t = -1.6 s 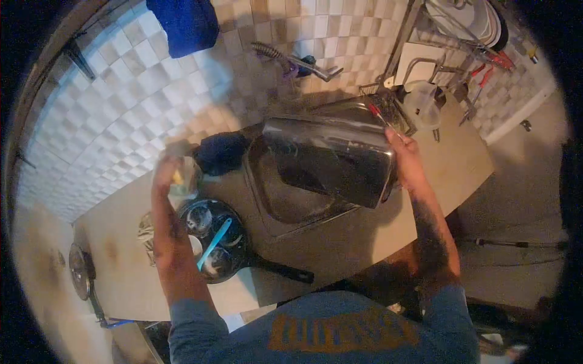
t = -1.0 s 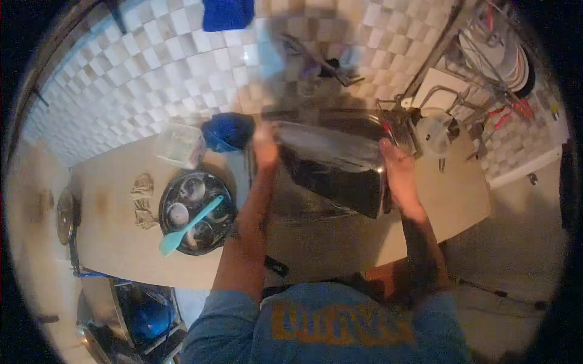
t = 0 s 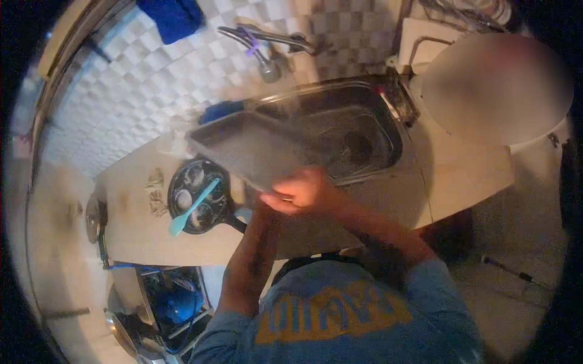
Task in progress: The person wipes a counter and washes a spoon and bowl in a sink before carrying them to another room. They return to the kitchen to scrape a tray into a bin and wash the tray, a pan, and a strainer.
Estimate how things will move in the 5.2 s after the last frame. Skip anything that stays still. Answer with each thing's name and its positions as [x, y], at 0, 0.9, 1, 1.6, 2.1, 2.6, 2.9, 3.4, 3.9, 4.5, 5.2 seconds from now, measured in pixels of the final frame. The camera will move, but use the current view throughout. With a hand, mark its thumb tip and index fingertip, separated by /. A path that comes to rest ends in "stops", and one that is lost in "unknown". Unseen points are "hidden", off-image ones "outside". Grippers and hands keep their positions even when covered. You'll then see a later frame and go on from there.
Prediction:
metal baking tray: [255, 150] [204, 185] stops
yellow and green sponge: hidden [207, 236] [194, 237] [236, 167] [276, 114] [292, 143] [301, 153] [267, 146] [286, 124] [320, 128] [301, 117]
round strainer with handle: [353, 146] [353, 146] [353, 146] [323, 141] [277, 102] [288, 98] [298, 109] [290, 128] [278, 118] [323, 125] [318, 120]
left hand: [233, 165]/[249, 152] [206, 231]/[214, 227] [184, 234]/[197, 229] [193, 139]/[191, 134] [270, 123]/[271, 108] [295, 139]/[291, 139] [309, 150]/[305, 147] [271, 138]/[265, 138] [285, 129]/[282, 116] [324, 131]/[317, 119] [305, 116]/[303, 115]
right hand: [275, 202]/[294, 196] [292, 158]/[297, 156] [336, 156]/[341, 150] [329, 145]/[327, 138] [288, 122]/[290, 123] [305, 111]/[303, 103] [299, 125]/[298, 132] [294, 119]/[291, 126] [293, 137]/[292, 133] [335, 142]/[331, 131] [331, 137]/[327, 136]

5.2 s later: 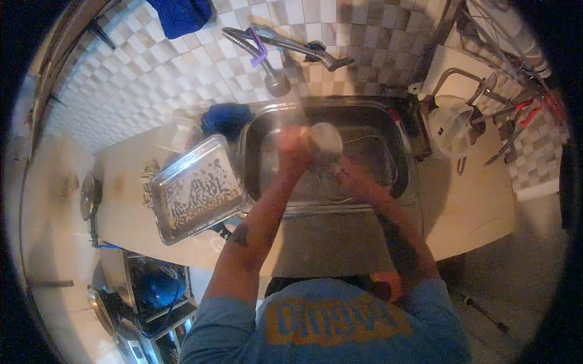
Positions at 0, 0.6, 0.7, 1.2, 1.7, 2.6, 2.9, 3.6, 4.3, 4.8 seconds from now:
yellow and green sponge: [305, 137] [295, 158] [285, 148] [310, 156] [316, 160] [291, 139] [265, 133] [284, 134] [215, 135] [181, 137]
round strainer with handle: [323, 144] [311, 155] [309, 149] [310, 144] [305, 145] [307, 134] [315, 129] [300, 134] [292, 131] [295, 128]
left hand: [309, 138]/[308, 136] [292, 147]/[303, 146] [294, 148]/[296, 145] [305, 161]/[311, 156] [314, 163]/[316, 156] [294, 139]/[294, 134] [264, 138]/[265, 134] [288, 137]/[286, 131] [166, 118]/[165, 109] [300, 114]/[299, 115]
right hand: [333, 166]/[330, 162] [333, 164]/[337, 149] [328, 169]/[329, 159] [320, 181]/[316, 179] [316, 175]/[314, 176] [318, 166]/[315, 166] [324, 160]/[321, 157] [310, 163]/[306, 159] [304, 166]/[305, 161] [305, 159]/[300, 156]

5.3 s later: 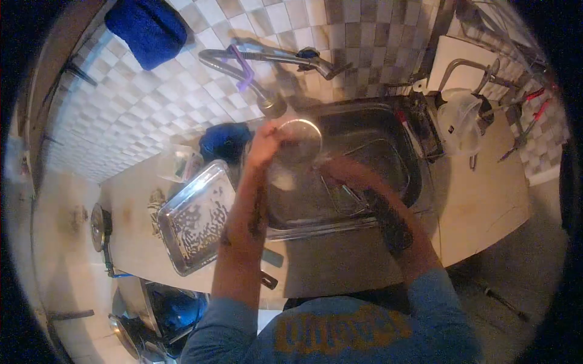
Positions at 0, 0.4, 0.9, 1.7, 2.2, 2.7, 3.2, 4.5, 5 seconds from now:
round strainer with handle: [299, 141] [298, 133] [299, 141] [309, 128] [298, 116] [296, 118] [298, 117] [296, 125] [291, 129]
left hand: [291, 129]/[296, 122] [288, 121]/[289, 118] [298, 119]/[297, 117] [282, 131]/[285, 132] [282, 126]/[286, 128] [275, 129]/[279, 130] [293, 139]/[286, 126] [280, 144]/[277, 136] [274, 128]/[276, 131]
right hand: [321, 171]/[318, 172] [318, 162]/[312, 167] [325, 174]/[320, 169] [331, 151]/[327, 126] [294, 139]/[300, 123] [312, 142]/[312, 137] [303, 130]/[300, 128] [298, 123]/[296, 131] [295, 131]/[292, 134]

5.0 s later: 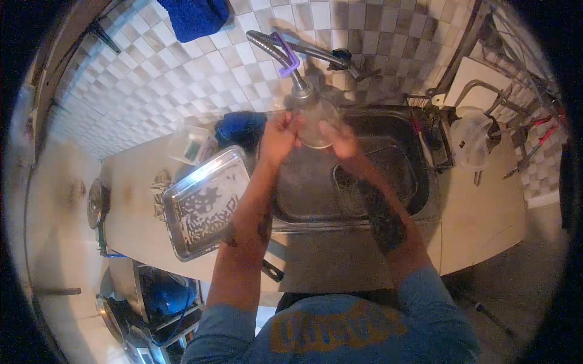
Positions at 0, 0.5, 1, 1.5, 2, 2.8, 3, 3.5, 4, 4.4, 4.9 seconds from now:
round strainer with handle: [318, 124] [315, 158] [303, 155] [322, 131] [319, 130] [381, 140] [403, 174] hidden hidden hidden hidden
rectangular wire mesh basket: [375, 181] [375, 181] [375, 181] [375, 181] [375, 181] [375, 181] [375, 181] [384, 185] [387, 186] [384, 185] [341, 161]
left hand: [301, 120]/[302, 123] [301, 169]/[299, 168] [293, 140]/[293, 150] [329, 130]/[328, 113] [309, 141]/[309, 137] [322, 121]/[320, 107] [377, 120]/[358, 97] unknown
right hand: [322, 125]/[318, 128] [325, 115]/[316, 118] [345, 108]/[340, 107] [356, 180]/[351, 181] [341, 151]/[336, 166] [405, 151]/[415, 139] [402, 183]/[410, 171] [404, 207]/[399, 194] [407, 229]/[409, 209] [407, 207]/[409, 201] [368, 188]/[372, 170]

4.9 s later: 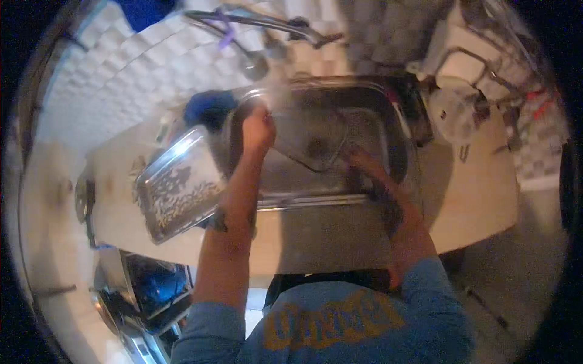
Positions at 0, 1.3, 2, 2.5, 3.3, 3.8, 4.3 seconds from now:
yellow and green sponge: [163, 133] [172, 112] [328, 87] [302, 90] [309, 125] [314, 150] [267, 111]
rectangular wire mesh basket: [310, 135] [306, 131] [337, 155] [350, 151] [321, 124] [287, 143] [323, 146]
left hand: [270, 117]/[267, 116] [169, 125]/[169, 98] [331, 96]/[321, 82] [309, 98]/[309, 89] [320, 170]/[319, 167] [317, 152]/[306, 148] [290, 126]/[280, 110]
right hand: [340, 162]/[346, 144] [328, 145]/[331, 133] [375, 172]/[374, 160] [395, 161]/[393, 146] [349, 146]/[360, 139] [336, 142]/[339, 145] [381, 141]/[360, 141]

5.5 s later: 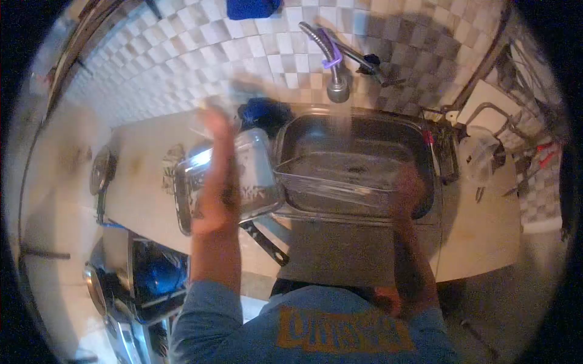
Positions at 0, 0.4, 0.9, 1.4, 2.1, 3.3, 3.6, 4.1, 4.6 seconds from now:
yellow and green sponge: [238, 125] [215, 126] stops
rectangular wire mesh basket: [339, 180] [344, 165] [339, 162] [350, 135] [337, 143] [355, 131] [360, 132] [358, 131] [328, 109]
left hand: [221, 106]/[218, 101] [335, 128]/[335, 122] [326, 87]/[334, 84] [328, 108]/[326, 111] [308, 145]/[300, 146] [330, 125]/[313, 116] [310, 126]/[326, 123] [338, 103]/[336, 95] [297, 96]/[283, 85]
right hand: [402, 178]/[404, 168] [385, 125]/[385, 140] [331, 142]/[327, 125] [337, 114]/[336, 113] [326, 104]/[335, 109] [382, 125]/[376, 127] [404, 152]/[393, 150] [399, 155]/[388, 152] [372, 119]/[352, 112]

